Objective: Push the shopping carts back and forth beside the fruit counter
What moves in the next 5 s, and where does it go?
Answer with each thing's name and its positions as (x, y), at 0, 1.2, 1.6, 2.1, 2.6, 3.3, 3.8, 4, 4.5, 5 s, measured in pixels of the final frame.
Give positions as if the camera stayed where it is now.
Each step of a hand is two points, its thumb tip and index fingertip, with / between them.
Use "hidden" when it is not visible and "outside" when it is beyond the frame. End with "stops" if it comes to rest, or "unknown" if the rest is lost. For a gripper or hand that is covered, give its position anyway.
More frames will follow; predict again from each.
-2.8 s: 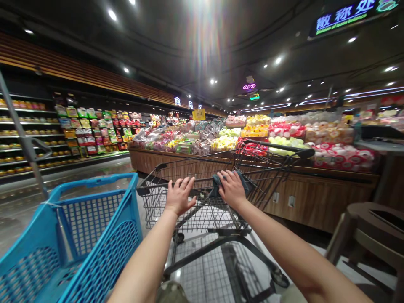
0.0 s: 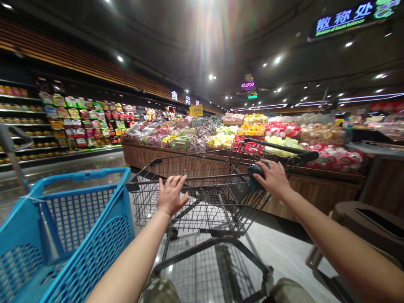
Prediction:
dark blue cleaning cloth: (256, 176) (258, 178) (218, 181) (237, 181) (234, 181) (257, 177) (261, 176) (240, 180) (213, 185) (259, 179)
left hand: (187, 191)/(187, 175) (191, 190)/(190, 175) (193, 189)/(191, 175) (189, 190)/(188, 175) (192, 190)/(190, 175) (187, 190)/(188, 176) (172, 190)/(171, 174) (177, 191)/(176, 174) (172, 194)/(172, 179) (166, 197)/(168, 179)
right hand: (256, 172)/(256, 162) (257, 169)/(255, 164) (213, 180)/(214, 167) (236, 174)/(236, 167) (233, 172)/(232, 166) (255, 171)/(254, 166) (260, 167)/(262, 167) (240, 172)/(242, 169) (212, 180)/(214, 176) (261, 170)/(262, 169)

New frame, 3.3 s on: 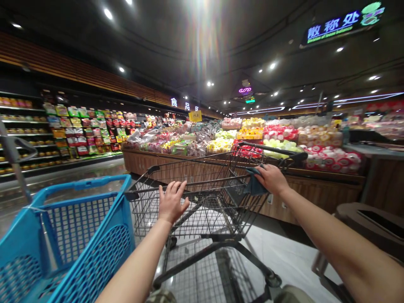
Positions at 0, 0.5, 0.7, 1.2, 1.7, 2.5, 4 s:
black wire shopping cart: (208, 204) (210, 203) (212, 207) (214, 206) (215, 210) (218, 206) (220, 206)
dark blue cleaning cloth: (256, 181) (260, 179) (239, 184) (212, 190) (258, 183) (201, 190) (236, 185)
left hand: (186, 196)/(187, 181) (172, 196)/(171, 180) (177, 198)/(175, 180) (172, 200)/(172, 185) (165, 203)/(167, 186) stops
right hand: (253, 175)/(252, 170) (258, 171)/(260, 171) (239, 176)/(241, 173) (211, 185)/(213, 181) (259, 173)/(260, 172) (198, 186)/(199, 182) (235, 177)/(238, 175)

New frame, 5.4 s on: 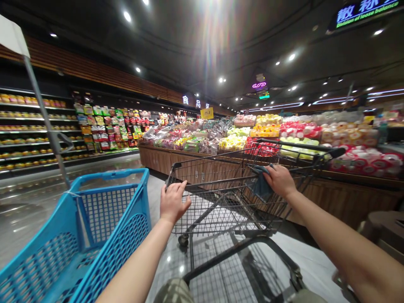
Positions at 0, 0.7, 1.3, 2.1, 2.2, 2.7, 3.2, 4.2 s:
black wire shopping cart: (235, 204) (241, 203) (240, 201) (241, 196) (242, 195) (241, 193) (240, 191) (237, 190)
dark blue cleaning cloth: (262, 183) (223, 189) (271, 181) (293, 180) (289, 180) (270, 192) (265, 191) (246, 195)
left hand: (188, 195)/(187, 182) (203, 198)/(201, 183) (202, 195)/(199, 183) (231, 192)/(227, 175) (240, 191)/(236, 174) (258, 190)/(251, 173) (256, 196)/(249, 174) (230, 189)/(225, 177)
right hand: (261, 173)/(263, 171) (222, 182)/(222, 179) (272, 169)/(274, 170) (295, 173)/(292, 166) (292, 172)/(289, 167) (262, 201)/(267, 189) (255, 203)/(258, 191) (239, 203)/(233, 195)

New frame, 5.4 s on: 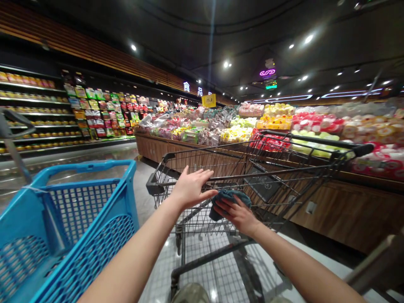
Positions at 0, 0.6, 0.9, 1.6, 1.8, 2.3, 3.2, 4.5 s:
black wire shopping cart: (242, 195) (239, 194) (238, 196) (236, 195) (235, 195) (234, 195) (237, 194) (240, 187)
dark blue cleaning cloth: (229, 200) (223, 199) (219, 199) (199, 198) (200, 200) (194, 198) (208, 203) (251, 192)
left hand: (218, 192)/(215, 172) (178, 175)/(181, 172) (183, 176)/(181, 165) unknown
right hand: (227, 212)/(214, 208) (221, 212)/(207, 209) (217, 212)/(204, 210) (200, 211)/(186, 211) (200, 210)/(184, 211) (196, 211)/(180, 212) (216, 213)/(206, 211) (270, 199)/(260, 197)

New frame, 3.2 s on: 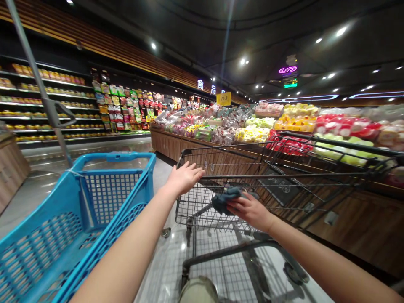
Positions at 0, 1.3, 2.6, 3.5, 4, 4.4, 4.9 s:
black wire shopping cart: (259, 194) (264, 188) hidden (256, 199) (258, 205) (260, 210) (250, 201)
dark blue cleaning cloth: (227, 200) (274, 195) (283, 172) (281, 181) (332, 189) (320, 196) (321, 194)
left hand: (203, 172)/(203, 169) (260, 165)/(252, 153) unknown
right hand: (235, 211)/(225, 209) (295, 204)/(284, 201) (279, 177)/(281, 161) (283, 179)/(280, 172) (349, 180)/(342, 175) (321, 191)/(317, 180) (329, 180)/(321, 177)

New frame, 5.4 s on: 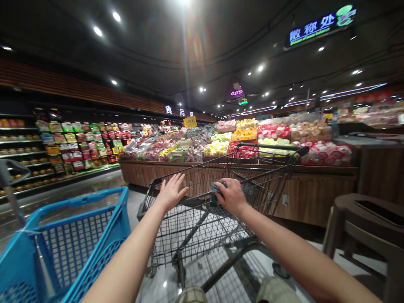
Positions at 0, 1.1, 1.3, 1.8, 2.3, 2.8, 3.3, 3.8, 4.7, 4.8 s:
black wire shopping cart: (215, 209) (214, 208) (216, 207) (217, 209) (217, 207) (221, 208) (223, 206) (223, 206) (221, 208) (222, 211)
dark blue cleaning cloth: (217, 192) (203, 194) (221, 192) (225, 190) (214, 195) (236, 187) (226, 192) (240, 187) (218, 193) (216, 194)
left hand: (187, 187)/(185, 175) (184, 186)/(180, 172) (185, 186)/(181, 173) (190, 187)/(184, 174) (188, 187)/(182, 174) (201, 186)/(194, 173) (200, 185)/(192, 173) (203, 183)/(195, 172) (194, 186)/(187, 173) (194, 186)/(188, 174)
right hand: (217, 192)/(216, 184) (203, 195)/(203, 188) (227, 187)/(226, 181) (224, 186)/(224, 183) (219, 189)/(218, 184) (238, 182)/(236, 177) (227, 185)/(226, 182) (239, 180)/(237, 177) (223, 192)/(219, 184) (210, 198)/(212, 185)

